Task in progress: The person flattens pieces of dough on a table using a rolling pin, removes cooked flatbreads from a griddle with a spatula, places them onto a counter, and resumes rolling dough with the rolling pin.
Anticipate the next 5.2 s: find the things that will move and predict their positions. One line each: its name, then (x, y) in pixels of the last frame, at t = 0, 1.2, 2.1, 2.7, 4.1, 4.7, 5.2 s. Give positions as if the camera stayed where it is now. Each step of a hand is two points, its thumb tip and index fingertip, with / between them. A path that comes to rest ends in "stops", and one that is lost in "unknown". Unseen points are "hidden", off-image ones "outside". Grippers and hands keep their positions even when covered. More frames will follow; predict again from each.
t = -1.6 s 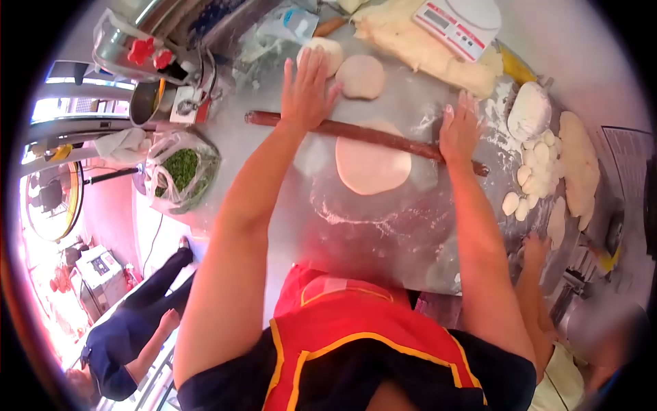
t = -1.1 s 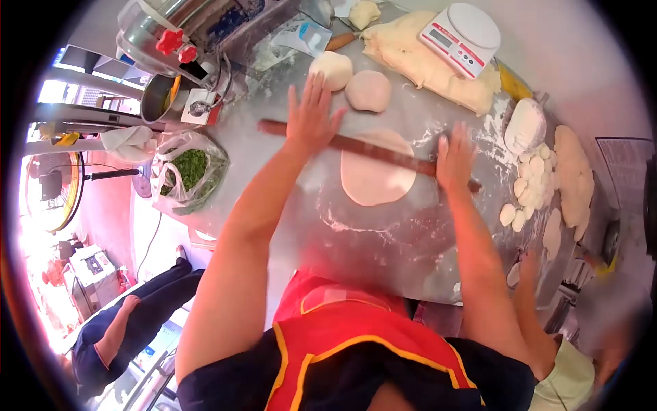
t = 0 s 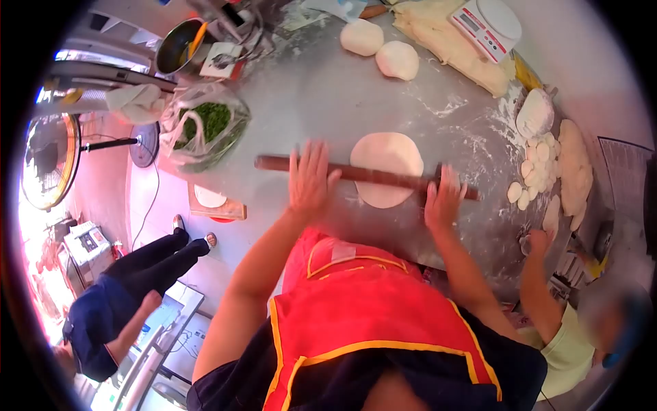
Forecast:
long wooden rolling pin: (368, 176) (355, 200) (378, 125) (368, 198) (350, 197) (370, 221) (425, 182)
flat round dough sheet: (386, 169) (371, 170) (380, 145) stops
left hand: (335, 170)/(328, 144) (319, 205)/(318, 197) (345, 93)/(332, 65) (320, 207)/(306, 180) (309, 264)/(297, 263) (316, 250)/(310, 243) (455, 169)/(459, 136)
right hand: (432, 181)/(444, 165) (364, 140)/(364, 129) (440, 115)/(456, 97) (427, 207)/(439, 189) (374, 160)/(370, 135) (435, 200)/(436, 185) (433, 274)/(444, 262)

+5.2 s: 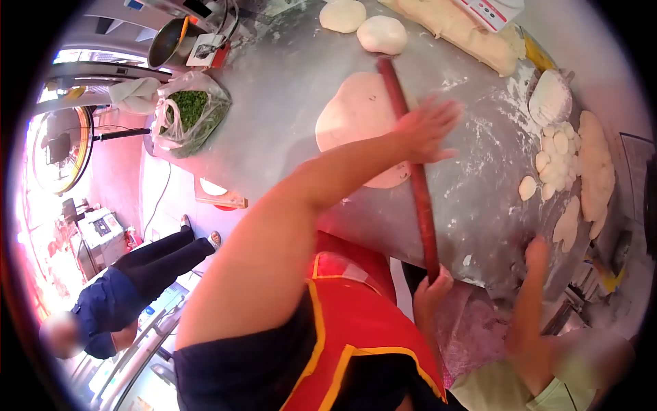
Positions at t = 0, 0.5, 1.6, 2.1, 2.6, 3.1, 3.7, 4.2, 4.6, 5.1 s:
long wooden rolling pin: (417, 170) (388, 176) (391, 181) (332, 175) (357, 119) (363, 150) (293, 140) (252, 111) stops
flat round dough sheet: (364, 125) (364, 125) (364, 125) (364, 125) (364, 125) (364, 125) (364, 125) (279, 124) (183, 249) hidden
left hand: (451, 154)/(455, 116) (412, 144)/(411, 108) (417, 157)/(422, 122) (311, 160)/(316, 128) (286, 105)/(272, 80) (291, 168)/(274, 143) (255, 227)/(243, 224) (264, 163)/(271, 150) (154, 235)/(154, 233) (65, 222)/(57, 231)
right hand: (427, 277)/(440, 264) (401, 280)/(410, 275) (393, 281)/(403, 271) (352, 260)/(366, 262) (416, 86)/(428, 61) (425, 142)/(434, 116) (432, 133)/(446, 127) (250, 193)/(255, 191) (217, 229)/(207, 217) (367, 33)/(382, 13)

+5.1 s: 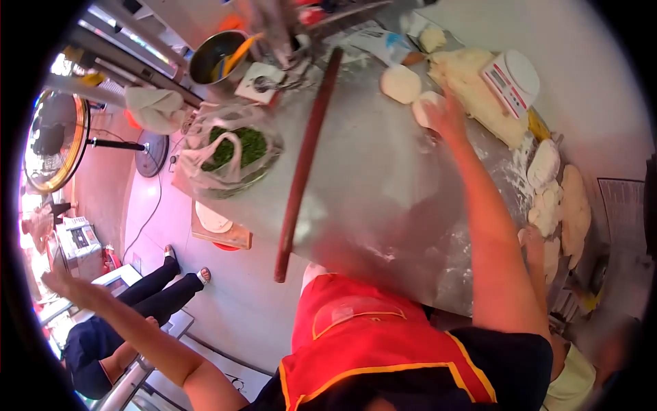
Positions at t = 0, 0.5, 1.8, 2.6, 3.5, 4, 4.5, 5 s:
long wooden rolling pin: (306, 159) (306, 159) (305, 152) (422, 246) (401, 201) (406, 233) (410, 216) (409, 175)
round piece of dough: (427, 109) (491, 182) (436, 224) (446, 237) (446, 237) (420, 221) (429, 218) (429, 218)
left hand: (66, 255)/(52, 260) (451, 183)/(456, 159) (290, 235)/(279, 223) (381, 254)/(383, 239) (385, 218)/(387, 202) (380, 253)/(383, 242) (392, 229)/(381, 207) (405, 150)/(390, 121)
right hand: (424, 109)/(437, 91) (485, 182)/(496, 170) (434, 210)/(444, 190) (474, 257)/(484, 244) (459, 212)/(464, 196) (414, 193)/(424, 191) (466, 223)/(471, 208) (480, 158)/(490, 145)

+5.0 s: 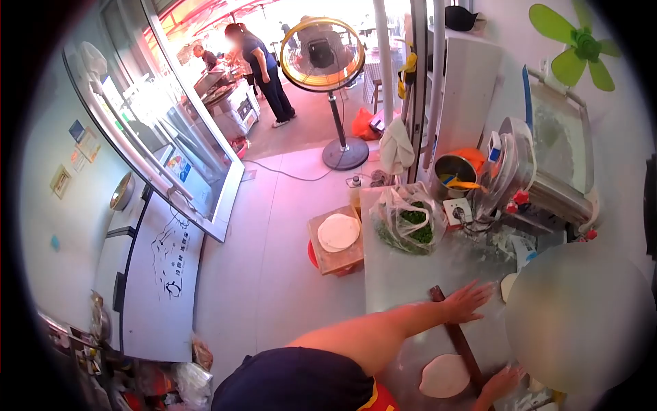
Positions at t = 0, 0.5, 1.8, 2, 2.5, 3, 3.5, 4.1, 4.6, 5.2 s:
long wooden rolling pin: (461, 344) (438, 368) (413, 370) (425, 370) (461, 352) (430, 379) (420, 397) (403, 407) (389, 394) hidden
round piece of dough: (445, 376) (445, 376) (439, 357) (441, 368) (441, 368) (441, 368) (441, 371) (449, 369) (456, 367) (441, 384)
left hand: (480, 319)/(489, 297) (436, 336)/(444, 316) (398, 352)/(402, 348) (402, 349)/(408, 342) (472, 316)/(479, 292) (397, 348)/(408, 343) (374, 362)/(387, 359) (379, 374)/(392, 373) (376, 377)/(388, 372) unknown
right hand: (509, 368)/(522, 366) (469, 399)/(484, 396) (459, 349)/(464, 353) (453, 394)/(457, 394) (499, 370)/(511, 368) (463, 384)/(476, 382) (458, 379)/(461, 378) (498, 409)/(512, 410) (459, 359)/(472, 353) unknown

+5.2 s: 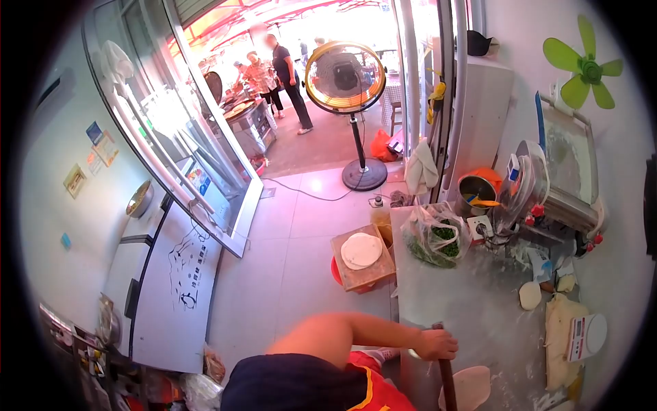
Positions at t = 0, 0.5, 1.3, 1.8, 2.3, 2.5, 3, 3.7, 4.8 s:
round woven bamboo tray: hidden hidden hidden hidden hidden hidden hidden (255, 93) (240, 103)

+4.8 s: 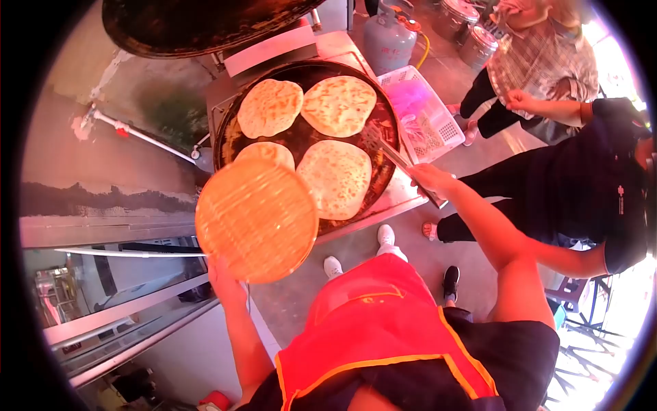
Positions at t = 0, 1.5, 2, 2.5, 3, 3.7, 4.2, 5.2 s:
metal spatula tongs: (400, 162) (299, 103) (395, 174) (373, 181) (296, 194) (285, 199) (372, 226) (350, 205)
round woven bamboo tray: (257, 220) (253, 191) (278, 177) (213, 216) (189, 239) (217, 204) (241, 179) (327, 112)
browned flatbread: (339, 105) (260, 182) (294, 195) (233, 238) hidden hidden (247, 207) (327, 138)
golden flatbread: (270, 108) (260, 95) (286, 149) (209, 189) (184, 221) (213, 180) (239, 150) (336, 87)
pale speckled flatbread: (335, 179) (335, 179) (335, 179) (332, 182) (264, 175) (261, 174) (323, 159) (313, 169)
left hand: (223, 255)/(219, 242) (216, 223)/(225, 211) (226, 198)/(242, 185) (177, 253)/(185, 234) (178, 256)/(183, 240) unknown
right hand: (404, 162)/(405, 174) (315, 113)/(317, 128) (426, 185)/(433, 201) (385, 183)/(396, 194) (301, 200)/(311, 215) (295, 216)/(293, 225) (372, 228)/(374, 248) (351, 211)/(351, 227)

